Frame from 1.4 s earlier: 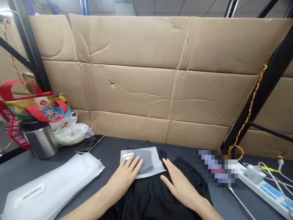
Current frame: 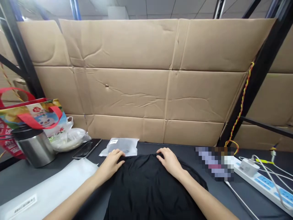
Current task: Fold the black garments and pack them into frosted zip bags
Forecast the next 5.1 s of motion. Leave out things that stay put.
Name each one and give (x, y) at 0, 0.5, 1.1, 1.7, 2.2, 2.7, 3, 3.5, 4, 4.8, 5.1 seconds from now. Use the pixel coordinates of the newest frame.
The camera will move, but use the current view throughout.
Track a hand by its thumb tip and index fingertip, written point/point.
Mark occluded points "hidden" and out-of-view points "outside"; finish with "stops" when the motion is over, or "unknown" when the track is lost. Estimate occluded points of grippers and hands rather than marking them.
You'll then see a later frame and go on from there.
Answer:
black garment: (146, 186) (144, 190) (143, 193) (148, 177) (148, 177) (154, 175) (152, 175) (152, 172) (152, 171) (150, 165) (144, 167)
left hand: (124, 159)/(125, 158) (110, 186)/(128, 176) outside (125, 155)/(120, 161) (122, 158)/(116, 166) (122, 162)/(118, 166) (124, 164)/(121, 161) (120, 166)/(124, 154) (131, 180)/(139, 166) (163, 184)/(171, 175) (162, 187)/(168, 182)
right hand: (159, 154)/(157, 153) (175, 173)/(161, 167) (161, 187)/(154, 175) (168, 161)/(159, 171) (165, 202)/(163, 186) (181, 150)/(175, 152) (172, 167)/(176, 166) (172, 156)/(171, 156) (173, 171)/(160, 162) (175, 159)/(163, 150) (156, 174)/(153, 161)

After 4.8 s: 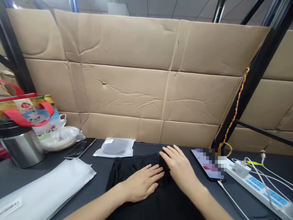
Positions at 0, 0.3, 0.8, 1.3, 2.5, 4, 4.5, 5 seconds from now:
black garment: (146, 167) (141, 168) (140, 173) (145, 171) (133, 175) (135, 179) hidden hidden
frosted zip bag with barcode: (43, 193) (43, 193) (43, 193) (43, 193) (43, 193) hidden (114, 173) (127, 164)
left hand: (158, 186)/(166, 177) (157, 189)/(164, 184) (108, 195)/(121, 179) (125, 188)/(134, 183) (74, 194)/(76, 187) unknown
right hand: (171, 161)/(159, 151) (151, 176)/(149, 163) (162, 166)/(168, 175) (170, 163)/(174, 164) (142, 184)/(133, 165) (144, 182)/(135, 165) unknown

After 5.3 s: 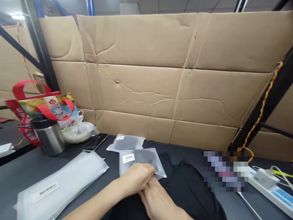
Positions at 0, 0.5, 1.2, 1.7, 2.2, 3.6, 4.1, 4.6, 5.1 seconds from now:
frosted zip bag with barcode: (141, 161) (142, 165) (140, 167) (141, 166) (144, 164) (129, 142) stops
black garment: (176, 186) (176, 186) (176, 186) (176, 186) (176, 186) (151, 186) (150, 187) (149, 189) (149, 191)
left hand: (152, 173)/(154, 177) (141, 180)/(154, 173) (165, 171)/(167, 172) (132, 189)/(136, 192) (131, 177)/(146, 165) (131, 163)/(133, 159) (118, 179)/(137, 174) (117, 196)/(132, 186) unknown
right hand: (139, 195)/(134, 181) (167, 179)/(160, 171) (171, 173)/(164, 169) (170, 169)/(165, 171) (168, 170)/(166, 173) (167, 159)/(165, 155) (179, 176)/(167, 170) (166, 192)/(159, 178) (166, 194)/(160, 179)

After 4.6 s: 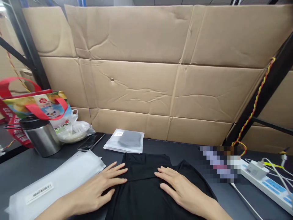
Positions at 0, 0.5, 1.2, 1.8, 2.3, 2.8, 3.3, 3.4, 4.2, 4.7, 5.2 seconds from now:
black garment: (146, 186) (145, 188) (152, 177) (151, 173) (162, 174) (153, 165) (148, 173) (150, 173) (152, 171) (138, 173) (138, 173)
right hand: (163, 187)/(156, 174) (163, 189)/(157, 175) (182, 175)/(176, 171) (156, 191)/(150, 170) (198, 182)/(178, 167) (186, 165)/(172, 158) (168, 172)/(166, 161) (175, 165)/(176, 168) (176, 163)/(175, 159) (141, 194)/(139, 165) (152, 186)/(139, 164)

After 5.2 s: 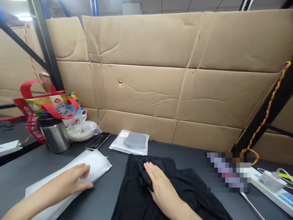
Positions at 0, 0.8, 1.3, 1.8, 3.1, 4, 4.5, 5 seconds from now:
black garment: (144, 174) (148, 196) (137, 215) hidden hidden hidden hidden hidden
frosted zip bag with barcode: (71, 174) (131, 177) (132, 171) (147, 170) (150, 168) (147, 169) (150, 173) (139, 134)
left hand: (95, 179)/(88, 180) (144, 185)/(142, 191) (141, 188)/(146, 193) unknown
right hand: (157, 189)/(144, 165) (155, 202)/(145, 180) (141, 203)/(133, 185) (145, 195)/(139, 182) (177, 188)/(168, 187) (176, 180)/(175, 188) (177, 180)/(174, 186) (173, 185)/(169, 179)

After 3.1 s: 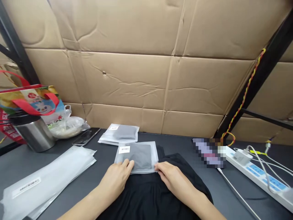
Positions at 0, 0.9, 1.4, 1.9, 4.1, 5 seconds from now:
frosted zip bag with barcode: (137, 157) (134, 158) (136, 161) (127, 126) (120, 130) (120, 130)
black garment: (149, 196) (149, 196) (149, 196) (149, 196) (139, 178) (143, 174)
left hand: (125, 172)/(132, 168) (128, 176)/(132, 180) (113, 175)/(125, 165) (112, 133)/(125, 127) (116, 190)/(116, 196) (121, 187)/(132, 171)
right hand: (163, 172)/(155, 172) (161, 165)/(160, 172) (162, 165)/(160, 170) (159, 170)/(156, 165) (155, 171)/(153, 170) (164, 179)/(152, 164)

